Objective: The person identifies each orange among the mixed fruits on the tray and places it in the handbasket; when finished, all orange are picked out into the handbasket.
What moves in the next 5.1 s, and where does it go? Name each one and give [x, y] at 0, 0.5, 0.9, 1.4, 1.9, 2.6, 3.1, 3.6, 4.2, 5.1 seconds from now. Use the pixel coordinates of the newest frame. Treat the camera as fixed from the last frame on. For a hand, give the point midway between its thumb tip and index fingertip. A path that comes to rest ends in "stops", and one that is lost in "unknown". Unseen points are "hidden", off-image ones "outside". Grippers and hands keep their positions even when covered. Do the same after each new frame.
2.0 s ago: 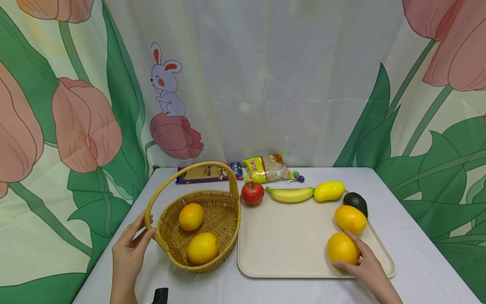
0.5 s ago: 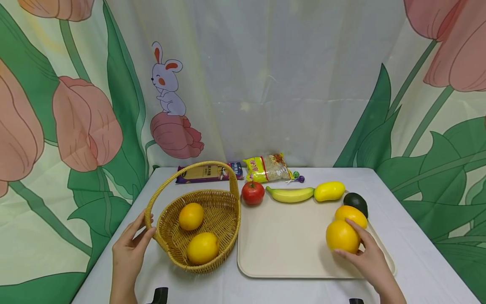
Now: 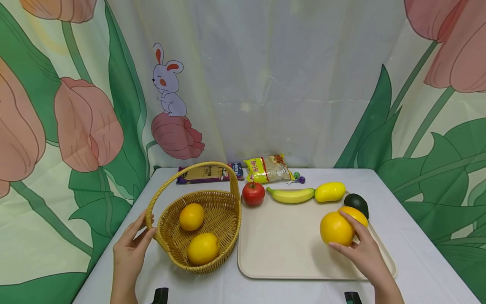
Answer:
orange: [336, 230] [328, 224] [319, 221] [308, 220] [302, 218] [293, 215] [287, 213] [283, 211] [279, 210] [271, 208]
right hand: [338, 227] [329, 220] [321, 218] [309, 216] [303, 214] [294, 212] [287, 211] [283, 210] [279, 208] [270, 206]

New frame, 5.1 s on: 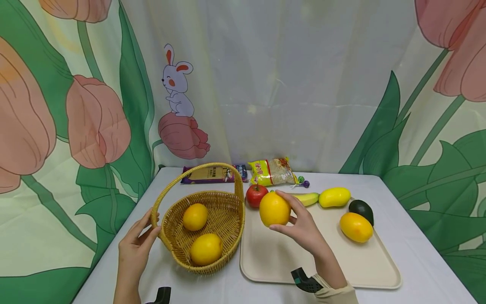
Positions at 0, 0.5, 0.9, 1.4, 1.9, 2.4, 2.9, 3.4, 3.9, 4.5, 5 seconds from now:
orange: [275, 210] [267, 208] [262, 205] [255, 203] [250, 202] [237, 203] [228, 201] [222, 197] [217, 196] [214, 198] [213, 203]
right hand: [275, 208] [268, 206] [262, 204] [255, 202] [249, 201] [237, 201] [226, 198] [220, 195] [215, 192] [212, 194] [211, 200]

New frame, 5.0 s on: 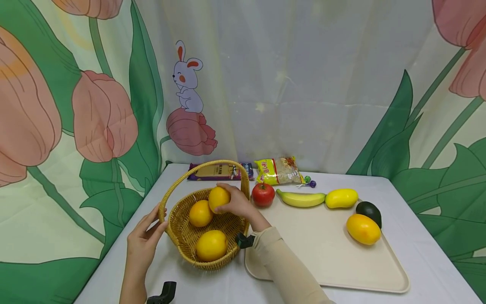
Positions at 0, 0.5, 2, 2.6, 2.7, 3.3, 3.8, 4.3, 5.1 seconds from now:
orange: [219, 200] [220, 203] [222, 210] stops
right hand: [217, 197] [218, 200] [218, 206] [220, 199] [220, 198] [223, 197] [233, 196] [247, 195] [281, 188]

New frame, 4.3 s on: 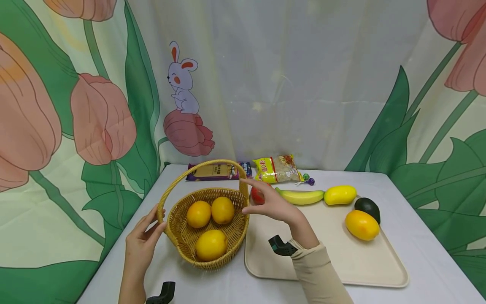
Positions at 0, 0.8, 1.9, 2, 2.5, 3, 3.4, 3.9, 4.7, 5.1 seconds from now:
right hand: [244, 195] [278, 187] [336, 191] [340, 191] [363, 197] [381, 205] unknown

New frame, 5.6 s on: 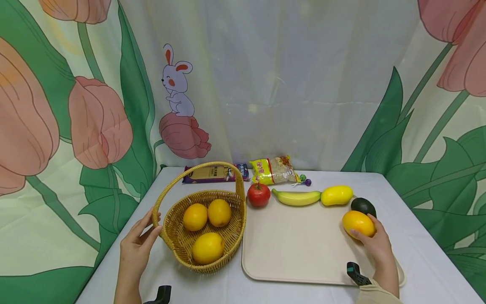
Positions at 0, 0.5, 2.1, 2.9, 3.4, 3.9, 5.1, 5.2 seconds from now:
orange: [358, 225] [359, 225] [347, 202] [326, 194] [309, 192] [294, 191] [263, 193] [260, 194]
right hand: [367, 221] [367, 221] [353, 200] [332, 192] [315, 189] [300, 189] [267, 191] [264, 191]

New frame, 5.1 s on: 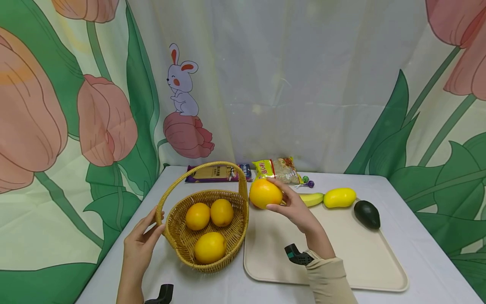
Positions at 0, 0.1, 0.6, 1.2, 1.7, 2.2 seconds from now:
orange: [266, 193] [263, 194] [249, 202] [237, 208] [229, 231] [229, 231]
right hand: [270, 192] [267, 192] [253, 199] [239, 206] [232, 218] [228, 223]

